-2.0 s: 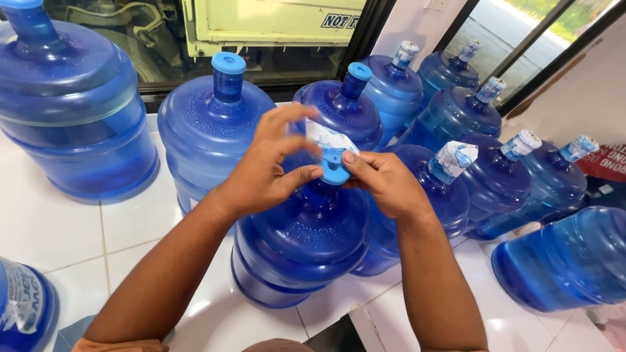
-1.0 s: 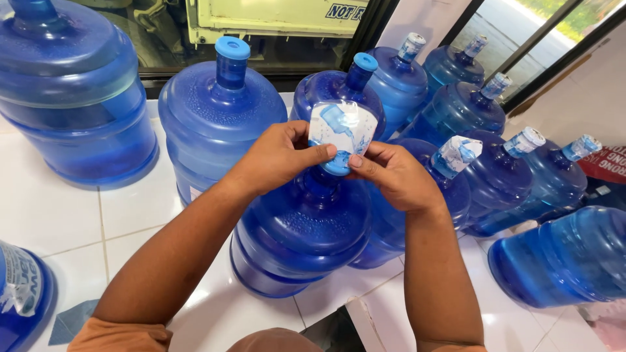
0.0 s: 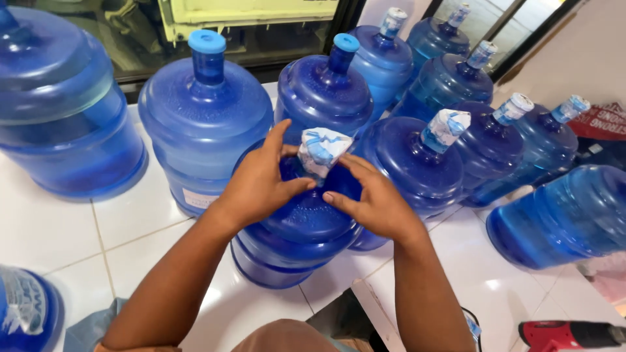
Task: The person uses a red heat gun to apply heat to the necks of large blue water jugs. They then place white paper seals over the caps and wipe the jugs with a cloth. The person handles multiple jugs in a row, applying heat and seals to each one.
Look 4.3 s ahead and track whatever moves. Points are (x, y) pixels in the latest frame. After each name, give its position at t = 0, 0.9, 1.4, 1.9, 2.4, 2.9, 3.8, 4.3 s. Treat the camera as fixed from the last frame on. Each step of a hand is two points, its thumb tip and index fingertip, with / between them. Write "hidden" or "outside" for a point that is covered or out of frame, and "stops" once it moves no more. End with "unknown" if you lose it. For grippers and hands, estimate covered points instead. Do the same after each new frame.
white and blue cap seal: hidden hidden hidden (471, 319) (514, 315) (487, 241) (347, 14) (339, 15)
left hand: (315, 175)/(291, 117) outside/(362, 348) (393, 347)/(393, 333) (449, 333)/(442, 312) (462, 317)/(448, 288) (473, 265)/(410, 256) (354, 25)/(342, 31) (335, 21)/(329, 37)
right hand: (324, 199)/(327, 169) (468, 336)/(462, 327) (483, 326)/(482, 328) (483, 325)/(484, 323) (526, 324)/(530, 324) (554, 309)/(508, 227) (374, 23)/(365, 43) (356, 23)/(354, 32)

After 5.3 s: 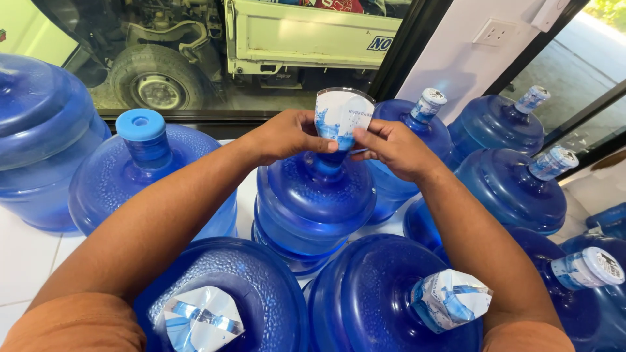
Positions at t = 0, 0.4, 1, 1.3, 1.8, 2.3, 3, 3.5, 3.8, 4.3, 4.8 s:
white and blue cap seal: (342, 117) (343, 126) (336, 134) (335, 143) (334, 144) (335, 144) hidden hidden hidden hidden hidden
left hand: (343, 151)/(337, 138) (348, 160)/(341, 127) (341, 159)/(323, 119) (334, 167)/(318, 130) (337, 139)/(331, 128) (336, 169)/(313, 116) unknown
right hand: (349, 143)/(342, 131) (344, 152)/(340, 139) (342, 141)/(345, 107) (338, 162)/(337, 130) (334, 175)/(335, 159) (337, 180)/(336, 155) outside outside outside outside outside

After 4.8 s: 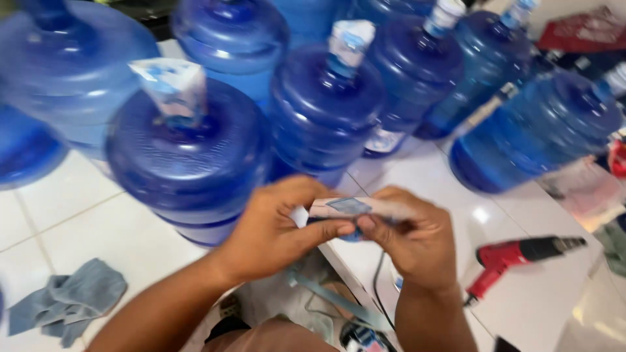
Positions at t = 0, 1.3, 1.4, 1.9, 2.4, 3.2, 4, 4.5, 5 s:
white and blue cap seal: (354, 211) outside outside outside outside outside outside outside outside
left hand: (344, 218)/(345, 203) outside outside outside outside outside (50, 11)/outside (50, 15)/outside (59, 34)/outside
right hand: (362, 213)/(361, 210) outside outside outside outside outside (54, 11)/outside (41, 4)/outside (76, 39)/(64, 13)

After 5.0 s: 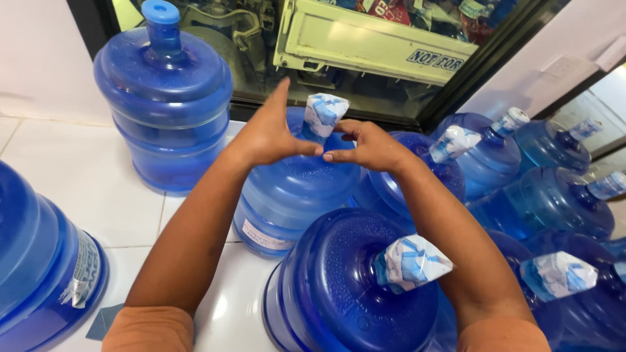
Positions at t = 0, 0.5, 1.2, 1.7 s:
left hand: (317, 151)/(289, 90) (275, 223)/(250, 179) outside outside
right hand: (323, 156)/(323, 132) outside outside outside

